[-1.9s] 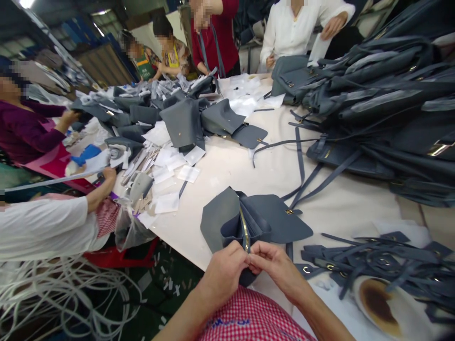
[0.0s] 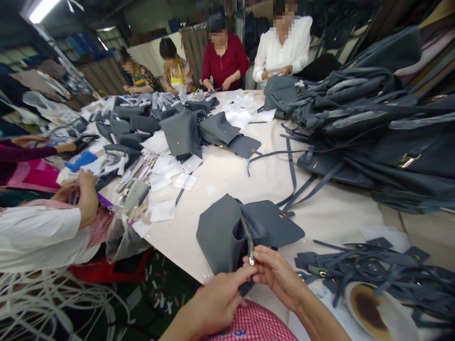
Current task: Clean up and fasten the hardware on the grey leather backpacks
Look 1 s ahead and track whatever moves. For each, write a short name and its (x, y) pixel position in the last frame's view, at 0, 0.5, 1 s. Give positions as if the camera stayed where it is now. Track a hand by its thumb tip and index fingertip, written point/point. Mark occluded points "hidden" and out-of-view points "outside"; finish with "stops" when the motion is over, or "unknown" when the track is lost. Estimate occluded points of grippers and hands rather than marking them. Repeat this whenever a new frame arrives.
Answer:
left hand: (240, 298)/(260, 278) (200, 224)/(214, 208) (264, 207)/(264, 206)

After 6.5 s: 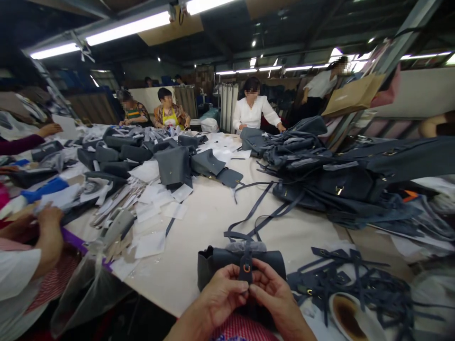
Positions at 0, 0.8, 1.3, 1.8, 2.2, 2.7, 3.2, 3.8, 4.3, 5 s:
grey leather backpack: (240, 273) (242, 272) (243, 272) (245, 275) (246, 274) (252, 272) (254, 269) (254, 269) (245, 270) (241, 282)
grey leather strap with gold eyelet: (246, 266) (248, 267) (249, 271) (248, 283) (248, 286) (247, 265) (248, 265) (245, 271) (260, 284) (255, 290)
white tissue paper sheet: hidden hidden hidden outside outside outside outside outside (276, 284) (274, 302)
left hand: (250, 290)/(244, 276) (252, 284)/(249, 277) (246, 285)/(254, 284) (246, 263)/(248, 270) (257, 262)/(251, 269) (251, 249)/(250, 254) (255, 250)/(251, 254) (253, 253)/(249, 260) (263, 275)/(262, 283) (259, 279)/(259, 290)
right hand: (250, 283)/(250, 262) (251, 281)/(252, 257) (250, 286)/(251, 261) (250, 315)/(254, 301) (253, 308)/(243, 298) (333, 320)/(331, 308) (340, 336)/(340, 328) outside (281, 294)/(271, 290) (270, 284)/(272, 291)

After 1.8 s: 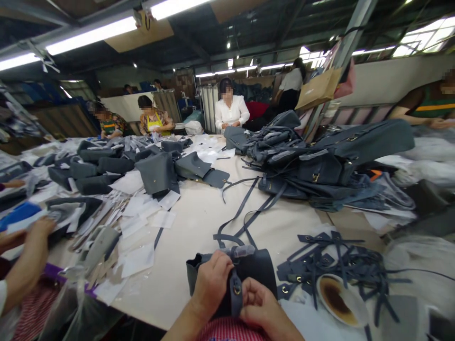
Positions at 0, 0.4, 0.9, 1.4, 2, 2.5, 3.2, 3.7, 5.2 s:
grey leather backpack: (232, 278) (235, 277) (240, 273) (241, 270) (241, 271) (230, 274) (227, 287) (228, 288) (226, 294)
grey leather strap with gold eyelet: (235, 286) (236, 289) (234, 267) (235, 267) (232, 274) (245, 286) (241, 293) (232, 301) (233, 322)
white tissue paper sheet: (313, 324) (313, 324) (313, 324) (313, 324) (317, 330) (257, 283) (250, 304) (243, 317) (236, 330)
left hand: (233, 266)/(235, 273) (243, 263)/(238, 271) (237, 250)/(237, 256) (240, 250)/(238, 255) (238, 254)/(237, 261) (247, 275)/(248, 284) (244, 280)/(245, 291) (238, 284)/(242, 292) (236, 315)/(231, 313)
right hand: (239, 319)/(243, 304) (244, 310)/(233, 303) (322, 306)/(321, 295) (332, 320)/(331, 312) (328, 335)/(319, 330) (270, 291)/(260, 288) (256, 283)/(261, 289) (246, 279)/(239, 279) (234, 274)/(240, 277)

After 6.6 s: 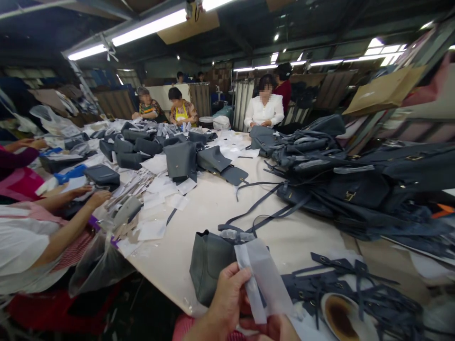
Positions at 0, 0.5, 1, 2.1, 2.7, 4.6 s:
grey leather strap with gold eyelet: (252, 282) (243, 269) hidden (233, 269) (233, 270) (232, 255)
white tissue paper sheet: (263, 279) (249, 293) (233, 297) (229, 298) (231, 282) (231, 258)
left hand: (253, 270)/(250, 276) (239, 253)/(246, 259) (239, 269)/(233, 277) (236, 269)/(236, 273) (237, 268)/(231, 278) (234, 254)/(235, 261)

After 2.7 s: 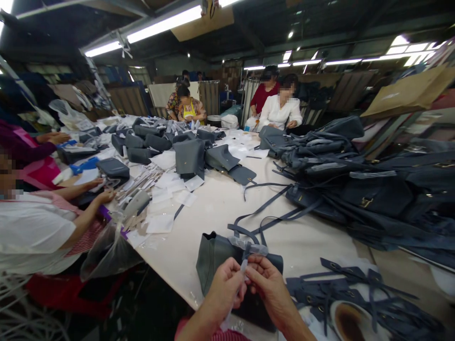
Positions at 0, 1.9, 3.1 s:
grey leather strap with gold eyelet: (244, 267) (242, 253) (237, 259)
white tissue paper sheet: (242, 279) (241, 255) (233, 281)
left hand: (248, 266)/(241, 275) (244, 252)/(244, 259) (240, 259)/(234, 262)

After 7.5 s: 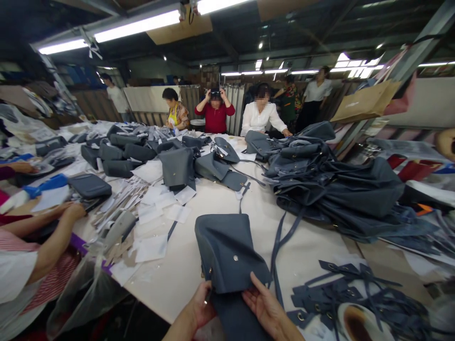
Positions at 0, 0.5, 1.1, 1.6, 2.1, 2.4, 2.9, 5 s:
grey leather backpack: (232, 265) (226, 261) (229, 260) (230, 263) (233, 267) (235, 268) (230, 279) (231, 273)
right hand: (249, 274)/(250, 282) (243, 256)/(238, 257) (240, 260)/(238, 257) (239, 266)/(237, 263) (241, 275)/(243, 264) (242, 275)/(246, 260) (241, 282)/(240, 270) (241, 285)/(240, 269)

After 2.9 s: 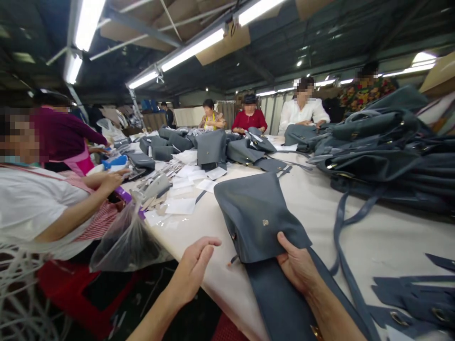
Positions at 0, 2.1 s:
left hand: (216, 244)/(221, 247) (264, 218)/(268, 218)

